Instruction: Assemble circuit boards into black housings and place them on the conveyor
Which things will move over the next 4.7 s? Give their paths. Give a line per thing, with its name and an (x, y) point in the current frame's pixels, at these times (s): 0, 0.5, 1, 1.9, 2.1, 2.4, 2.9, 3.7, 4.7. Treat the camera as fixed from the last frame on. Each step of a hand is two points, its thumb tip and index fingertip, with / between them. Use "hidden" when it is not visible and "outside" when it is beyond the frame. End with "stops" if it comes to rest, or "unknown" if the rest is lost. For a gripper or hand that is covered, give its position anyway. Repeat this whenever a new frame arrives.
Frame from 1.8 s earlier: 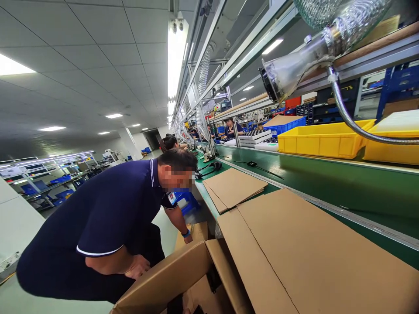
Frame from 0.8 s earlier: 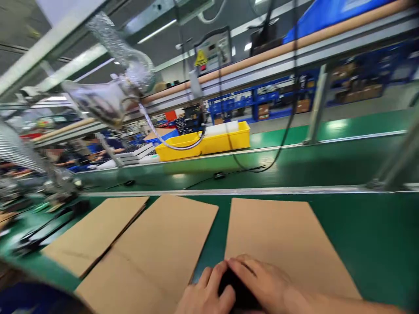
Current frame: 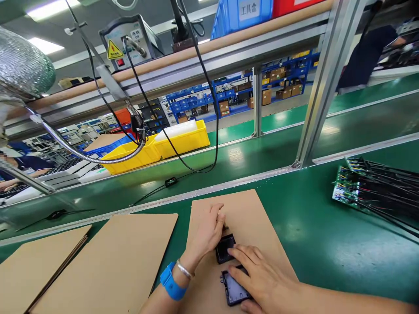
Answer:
black plastic housing: (223, 227) (226, 225) (227, 227) (230, 231) stops
black plastic housing: (226, 249) (235, 243) (237, 248) stops
black plastic housing: (237, 285) (245, 263) (245, 266) (245, 273) stops
green circuit board with cables: (346, 174) (346, 174) (383, 151) (234, 141) (213, 133) (222, 126) (202, 151) (248, 245) (273, 300)
green circuit board with cables: hidden hidden hidden (241, 143) (223, 139) (228, 148) (209, 167) (259, 274) outside
green circuit board with cables: hidden hidden hidden (252, 146) (237, 145) (236, 171) (215, 185) (270, 308) hidden
green circuit board with cables: hidden hidden hidden (259, 149) (247, 151) (240, 190) (223, 202) outside hidden
left hand: (222, 211)/(223, 206) (230, 236)/(233, 231) unknown
right hand: (245, 308)/(229, 273) (257, 279)/(241, 257) (387, 154)/(387, 152) (297, 176)/(288, 170) (289, 182)/(287, 180) (291, 211)/(297, 216) (243, 230)/(239, 215) (281, 264)/(260, 238) (284, 301)/(264, 284)

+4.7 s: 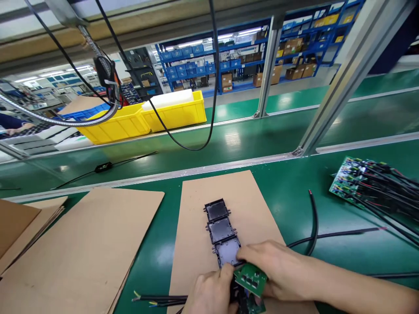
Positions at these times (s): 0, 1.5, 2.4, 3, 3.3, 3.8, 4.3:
black plastic housing: (217, 210) (214, 215) (213, 218) (215, 218) (215, 219) stops
green circuit board with cables: (251, 278) (208, 209) (209, 211) (211, 211) (211, 213) stops
green circuit board with cables: (252, 303) (228, 251) stops
left hand: (227, 308)/(232, 276) (209, 205)/(203, 212) (204, 217)/(210, 203) (203, 219)/(210, 204) (202, 220)/(210, 205) (200, 218)/(205, 210) (195, 218)/(202, 222)
right hand: (263, 287)/(246, 270) (213, 206)/(210, 204) (218, 213)/(216, 211) (213, 205)/(212, 207) (217, 208)/(215, 210) (217, 213)/(217, 213) (214, 213)/(215, 212)

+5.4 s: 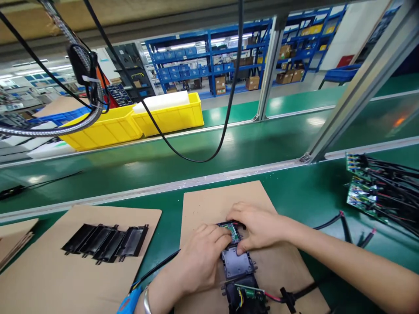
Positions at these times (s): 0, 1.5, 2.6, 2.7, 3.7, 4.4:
black plastic housing: (230, 233) (229, 227) (240, 229) (241, 229) (232, 232) (229, 233)
green circuit board with cables: (232, 233) (230, 228) (241, 230) (241, 231) (231, 232) (230, 233)
left hand: (218, 257)/(233, 246) (217, 251)/(234, 227) (229, 255)/(238, 236) (229, 254)/(239, 236) (224, 249)/(232, 247) (227, 254)/(237, 238)
right hand: (235, 251)/(229, 225) (243, 226)/(247, 238) (243, 231)/(243, 237) (243, 231)/(245, 238) (236, 238)/(229, 227) (248, 232)/(240, 229)

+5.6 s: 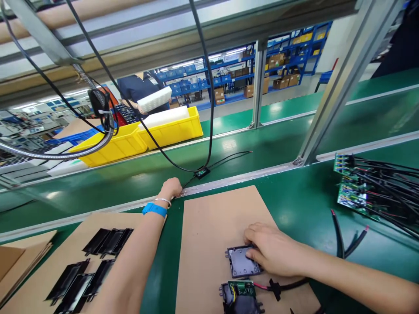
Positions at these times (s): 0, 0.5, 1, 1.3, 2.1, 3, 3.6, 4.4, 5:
black plastic housing: (202, 173) (201, 166) (148, 183) stops
black plastic housing: (243, 262) (239, 260) (245, 265) (236, 268) (231, 259) (228, 259) (232, 262) (230, 259) (238, 254)
green circuit board with cables: (202, 172) (201, 165) (148, 182) stops
green circuit board with cables: (241, 290) (241, 290) (235, 256) (232, 257) (234, 258) (229, 263) (231, 265) (229, 261) (238, 253)
left hand: (184, 187)/(181, 184) (195, 175)/(192, 168) (237, 258)/(238, 263) (229, 255)/(231, 253) (223, 275)/(232, 247) (213, 267)/(221, 269) (210, 262)/(213, 272) (213, 258)/(222, 264) (232, 275)/(248, 271)
right hand: (250, 251)/(250, 248) (247, 244)/(249, 249) (249, 249)/(240, 244) (245, 262)/(236, 262) (241, 259)/(238, 253) (236, 260)/(238, 263) (233, 261)/(238, 263) (234, 274)/(235, 269) (265, 246)/(263, 250)

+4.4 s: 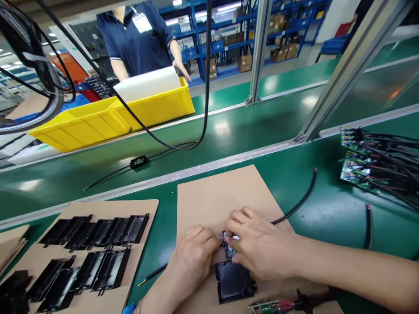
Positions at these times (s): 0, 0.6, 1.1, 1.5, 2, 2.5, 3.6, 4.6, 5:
black plastic housing: (232, 244) (240, 238) (239, 236) (245, 236) (249, 234) (244, 234) (171, 166) stops
black plastic housing: (234, 281) (234, 281) (234, 281) (234, 281) (234, 281) (234, 281) (247, 292) (238, 278) (238, 277)
green circuit board with cables: (230, 246) (240, 237) (240, 235) (244, 231) (249, 233) (243, 233) (171, 165) stops
green circuit board with cables: (265, 307) (265, 307) (265, 307) (265, 307) (265, 307) (265, 307) (258, 288) (239, 278) (239, 282)
left hand: (213, 243)/(223, 247) (234, 258)/(250, 253) (229, 257)/(246, 245) (232, 263)/(249, 242) (248, 262)/(255, 245) (233, 242)/(235, 210) (258, 293)/(252, 263) (231, 299)/(231, 259) (235, 300)/(233, 262)
right hand: (236, 258)/(237, 252) (269, 227)/(266, 231) (265, 235)/(262, 246) (258, 239)/(257, 242) (257, 233)/(260, 242) (254, 223)/(251, 222) (271, 284)/(270, 291) (251, 269)/(242, 271) (245, 270)/(242, 274)

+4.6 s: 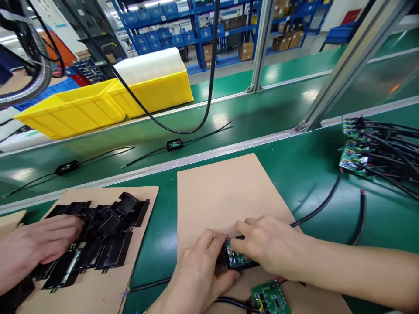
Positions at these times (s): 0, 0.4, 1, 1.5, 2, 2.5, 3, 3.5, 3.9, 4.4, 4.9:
black plastic housing: (237, 256) (237, 256) (239, 253) (237, 253) (232, 255) (243, 251) (249, 249) (244, 248) stops
green circuit board with cables: (238, 256) (238, 259) (240, 254) (238, 255) (229, 252) (243, 250) (249, 247) (244, 246) (246, 243) stops
left hand: (230, 274)/(230, 240) (234, 274)/(232, 243) (220, 261)/(226, 259) (211, 258)/(219, 264) (217, 261)/(226, 257) (222, 270)/(237, 254) (239, 269)/(250, 255) (245, 278)/(248, 256) (235, 275)/(249, 253) (228, 269)/(251, 243) (236, 275)/(256, 249)
right hand: (249, 247)/(241, 250) (244, 249)/(241, 252) (243, 246)/(244, 251) (244, 244)/(244, 252) (240, 270)/(237, 262) (255, 272)/(239, 235) (261, 264)/(248, 244) (280, 238)/(276, 248) (266, 238)/(274, 252) (267, 240)/(273, 254) (267, 248)/(270, 252)

